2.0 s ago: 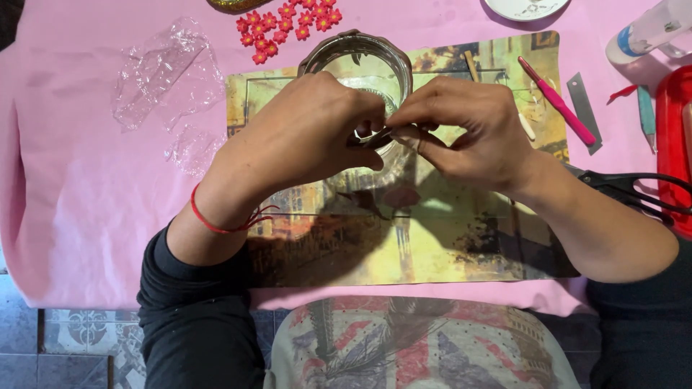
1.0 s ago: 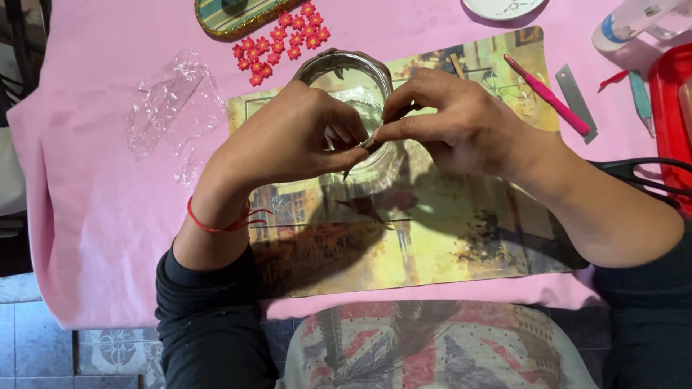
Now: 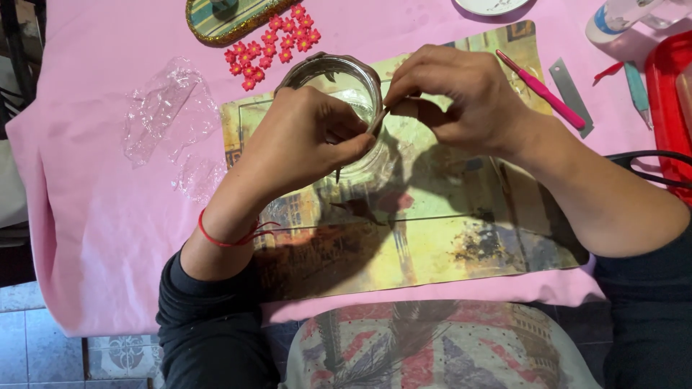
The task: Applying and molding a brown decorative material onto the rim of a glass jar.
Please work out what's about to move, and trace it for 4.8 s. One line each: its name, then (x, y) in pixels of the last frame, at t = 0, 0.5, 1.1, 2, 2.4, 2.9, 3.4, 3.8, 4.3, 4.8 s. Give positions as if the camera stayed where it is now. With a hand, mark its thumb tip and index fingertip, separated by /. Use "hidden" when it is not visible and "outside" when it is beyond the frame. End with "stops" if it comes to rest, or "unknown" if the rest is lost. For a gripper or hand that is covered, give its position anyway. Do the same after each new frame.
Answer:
left hand: (367, 141)/(360, 142) (379, 168)/(349, 143) (365, 134)/(353, 137) (369, 117)/(359, 137) (376, 111)/(354, 137) (366, 125)/(346, 138) (366, 121)/(350, 134) (370, 119)/(347, 137) (256, 74)/(252, 69) (367, 129)/(346, 131)
right hand: (403, 105)/(392, 105) (379, 109)/(381, 110) (391, 108)/(381, 111) (390, 115)/(383, 107) (385, 119)/(386, 105) (385, 137)/(386, 121) (381, 123)/(384, 110) (378, 129)/(380, 123) (385, 119)/(380, 98) (383, 128)/(382, 107)

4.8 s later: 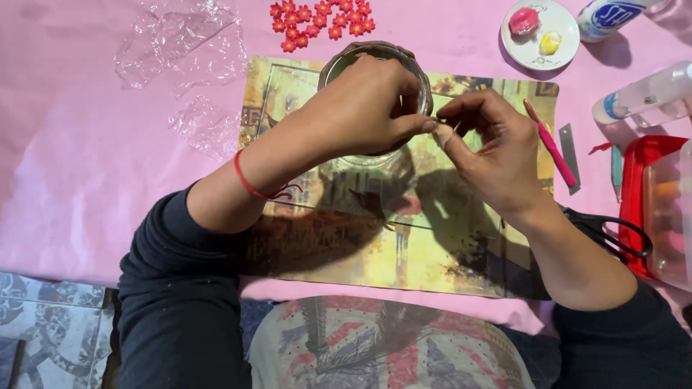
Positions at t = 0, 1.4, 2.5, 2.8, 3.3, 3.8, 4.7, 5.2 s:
brown clay strip: (432, 121) (425, 94) (424, 96) (426, 96) (426, 105) (434, 99) (430, 111) hidden
left hand: (426, 128)/(403, 123) (413, 132)/(420, 108) (411, 139)/(425, 104) (415, 137)/(421, 115) (411, 107)/(417, 99) (431, 107)/(432, 95) (355, 159)/(376, 141) (357, 154)/(373, 150)
right hand: (438, 132)/(446, 112) (433, 79)/(427, 62) (423, 53)/(412, 62) (420, 68)/(421, 71) (439, 127)/(431, 105) (435, 114)/(434, 99) (407, 142)/(408, 119) (397, 148)/(400, 143)

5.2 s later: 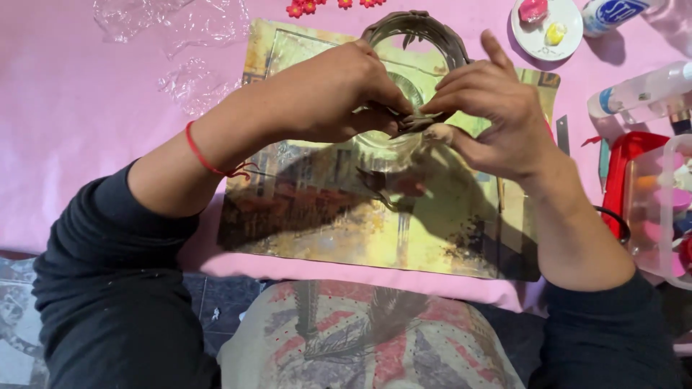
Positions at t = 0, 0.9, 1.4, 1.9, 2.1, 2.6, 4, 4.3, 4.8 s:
glass jar: (402, 92) (402, 92) (402, 92) (402, 92) (424, 92) stops
brown clay lump: (373, 180) (373, 180) (373, 180) (373, 180) (373, 180) (387, 184) (378, 236) (336, 134) (323, 140)
thin brown clay roll: hidden hidden hidden hidden hidden hidden (437, 250) (458, 178) (437, 178)
left hand: (387, 130)/(405, 126) (410, 132)/(426, 123) (434, 133)/(443, 105) unknown
right hand: (426, 127)/(429, 122) (437, 127)/(435, 117) (435, 115)/(455, 112) (530, 85)/(496, 38) (503, 100)/(453, 57) (399, 194)/(399, 172) (451, 261)/(440, 250) (471, 189)/(465, 181) (448, 187)/(451, 173)

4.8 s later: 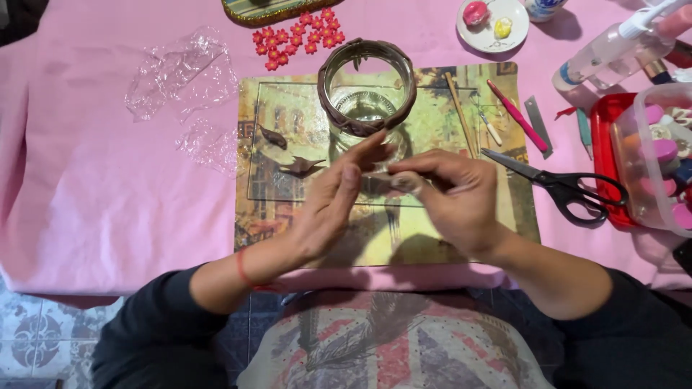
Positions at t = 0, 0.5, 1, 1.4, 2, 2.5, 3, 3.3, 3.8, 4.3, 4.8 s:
thin brown clay roll: (381, 173) (378, 164) hidden hidden hidden hidden hidden hidden hidden hidden (434, 200)
left hand: (349, 161)/(387, 132) (336, 132)/(415, 78) (364, 200)/(426, 83) (353, 154)/(421, 51) (396, 193)/(450, 67) (421, 203)/(469, 97) (425, 212)/(466, 110) (370, 162)/(399, 70) (342, 208)/(381, 121) (448, 238)/(436, 172) (438, 198)/(440, 178)
right hand: (391, 179)/(391, 167) (405, 227)/(405, 145) (460, 189)/(441, 87) (484, 255)/(453, 135) (525, 189)/(473, 60) (499, 247)/(455, 134) (526, 167)/(481, 61) (460, 253)/(403, 170) (393, 236)/(380, 180) (495, 151)/(440, 81) (522, 148)/(470, 71)

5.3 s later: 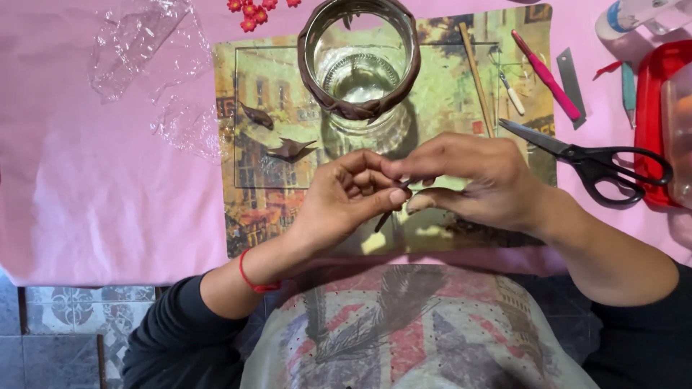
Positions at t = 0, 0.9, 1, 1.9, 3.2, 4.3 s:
thin brown clay roll: (391, 207) (379, 132) (372, 144) (370, 112) stops
left hand: (397, 199)/(397, 177) (379, 169)/(364, 160) (382, 173)/(363, 153) (367, 135)/(359, 145) (368, 128)/(354, 149) (361, 134)/(359, 135)
right hand: (418, 199)/(406, 178) (399, 111)/(387, 110) (398, 124)/(386, 130) (385, 100)/(385, 95) (400, 88)/(380, 97) (369, 113)/(372, 96)

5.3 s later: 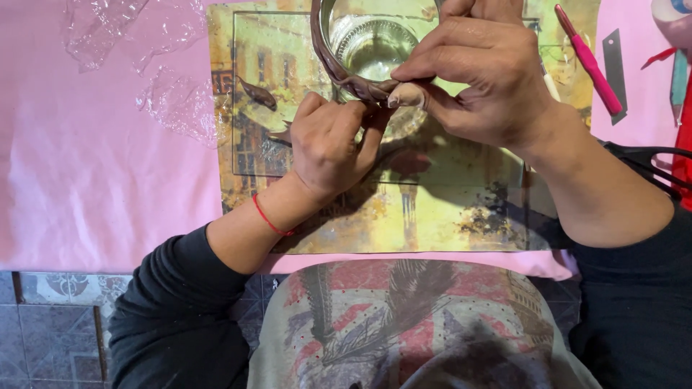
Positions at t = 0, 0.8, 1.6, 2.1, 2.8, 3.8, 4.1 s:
thin brown clay roll: (385, 95) (388, 91) (405, 84) (403, 89) stops
left hand: (374, 115)/(368, 115) (374, 105)/(361, 123) (409, 109)/(406, 86) (404, 120)/(409, 70) (386, 95)/(390, 74) (393, 185)/(393, 166) (412, 188)/(428, 121)
right hand: (393, 87)/(401, 83) (399, 80)/(403, 79) (409, 88)/(414, 79) (425, 67)/(423, 60) (405, 89)/(416, 65) (406, 186)/(404, 172) (407, 184)/(401, 165)

